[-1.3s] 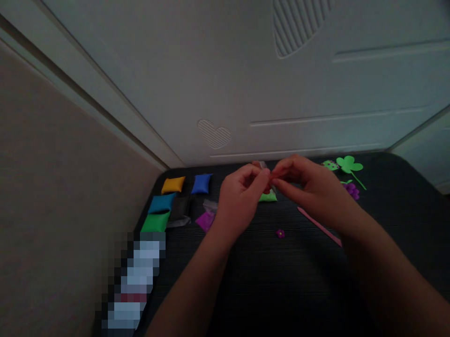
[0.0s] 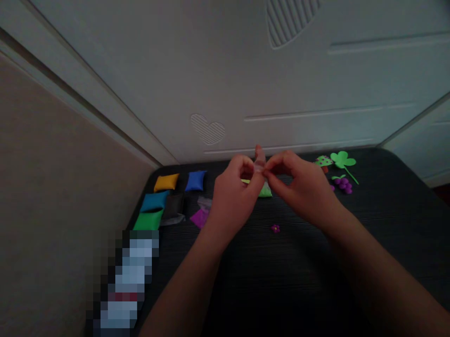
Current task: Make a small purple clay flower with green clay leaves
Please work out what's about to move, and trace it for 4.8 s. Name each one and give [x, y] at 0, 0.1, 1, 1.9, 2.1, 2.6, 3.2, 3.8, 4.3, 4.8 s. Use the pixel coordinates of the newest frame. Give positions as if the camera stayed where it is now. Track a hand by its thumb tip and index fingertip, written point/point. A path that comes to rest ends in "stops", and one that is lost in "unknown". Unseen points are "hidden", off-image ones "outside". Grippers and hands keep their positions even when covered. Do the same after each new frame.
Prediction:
clear zip bag of red-brown clay: [259, 159] [257, 161] [257, 159] [264, 162] [264, 163] [259, 164] [253, 167] [259, 167] [259, 167] [236, 163]
left hand: [263, 171]/[258, 174] [263, 172]/[255, 171] [251, 162]/[257, 155] [260, 168]/[263, 161] [262, 169]/[264, 163] [262, 172]/[262, 168] [249, 173]/[252, 168] [260, 173]/[262, 166] [262, 173]/[262, 168] [233, 167]/[235, 164]
right hand: [269, 175]/[265, 173] [268, 175]/[264, 172] [277, 165]/[270, 157] [272, 174]/[263, 158] [271, 176]/[262, 164] [264, 174]/[257, 170] [273, 175]/[267, 177] [268, 175]/[257, 170] [265, 178]/[263, 182] [308, 146]/[303, 146]

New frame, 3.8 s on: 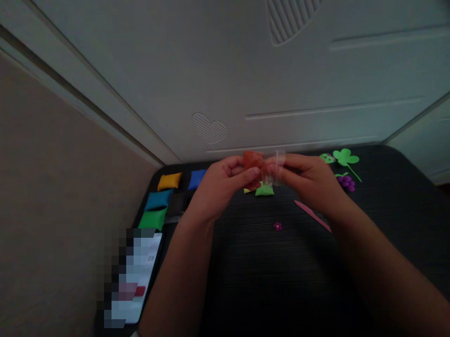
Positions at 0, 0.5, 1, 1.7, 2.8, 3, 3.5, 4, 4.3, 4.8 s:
clear zip bag of red-brown clay: [261, 166] [261, 166] [238, 162] [236, 163] [230, 162] [232, 164] [246, 165] [258, 167] [259, 166] [237, 163]
left hand: [262, 171]/[264, 164] [264, 171]/[264, 166] [236, 166]/[238, 163] [233, 165]/[236, 162] [228, 165]/[230, 164] [230, 167]/[231, 165] [242, 169]/[244, 164] [261, 171]/[258, 171] [263, 170]/[260, 171] [236, 167]/[237, 167]
right hand: [270, 173]/[259, 168] [267, 176]/[265, 181] [310, 144]/[305, 144] [286, 166]/[290, 169] [289, 156]/[281, 147] [287, 155]/[290, 158] [267, 174]/[258, 170] [262, 179]/[260, 178] [262, 178]/[261, 179] [287, 155]/[284, 154]

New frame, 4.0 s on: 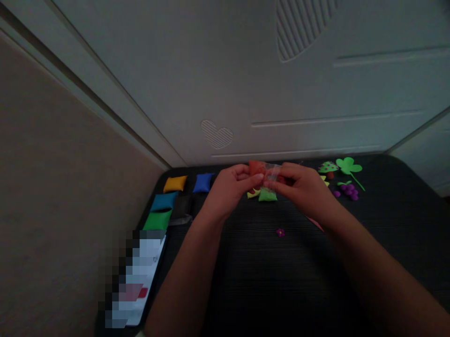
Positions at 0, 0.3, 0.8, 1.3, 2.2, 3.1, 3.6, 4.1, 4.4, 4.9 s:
clear zip bag of red-brown clay: [263, 172] [264, 171] [243, 168] [234, 172] [238, 182] stops
small piece of red-brown clay: hidden hidden [289, 161] [222, 275] hidden hidden [280, 229] [278, 229] [276, 229] [286, 250]
left hand: [266, 177]/[263, 177] [268, 175]/[265, 176] [242, 172]/[242, 172] [236, 175]/[233, 176] [231, 176]/[225, 170] [263, 199]/[265, 198] [278, 227]/[285, 229] [279, 234]/[277, 231] [278, 236]/[273, 224] [288, 254]/[281, 238]
right hand: [267, 184]/[265, 183] [267, 184]/[266, 184] [292, 162]/[289, 161] [277, 172]/[277, 173] [211, 310]/[211, 305] [285, 218]/[283, 205] [282, 233]/[282, 225] [285, 242]/[270, 226] [289, 240]/[276, 230] [292, 239]/[287, 249]

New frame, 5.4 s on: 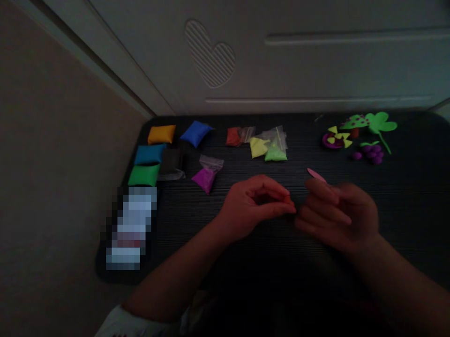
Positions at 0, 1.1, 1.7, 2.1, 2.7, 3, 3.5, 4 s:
small piece of red-brown clay: [291, 204] [286, 198] [286, 202] [295, 198] [289, 220] hidden hidden hidden
left hand: [292, 213]/[289, 196] [282, 191]/[283, 194] [291, 206]/[284, 200] [256, 163]/[270, 181] [254, 161]/[263, 171] stops
right hand: [324, 189]/[335, 204] [299, 199]/[293, 195] [286, 208]/[282, 195] [299, 200]/[305, 199] [299, 233]/[290, 223] [296, 251]/[286, 228] [299, 258]/[289, 230] [306, 252]/[299, 231]

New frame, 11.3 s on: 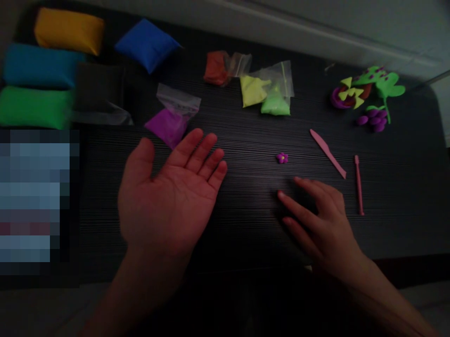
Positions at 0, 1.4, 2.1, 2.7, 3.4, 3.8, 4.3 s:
left hand: [148, 143]/[195, 136] [144, 139]/[192, 136] [144, 139]/[191, 137] [144, 137]/[192, 137] [146, 137]/[192, 138] [160, 139]/[201, 138] [287, 151]/[289, 147]
right hand: [290, 221]/[282, 197] [281, 225]/[275, 194] [280, 228]/[274, 194] [279, 225]/[274, 190] [277, 230]/[271, 195] [286, 220]/[292, 179] [283, 190]/[280, 185]

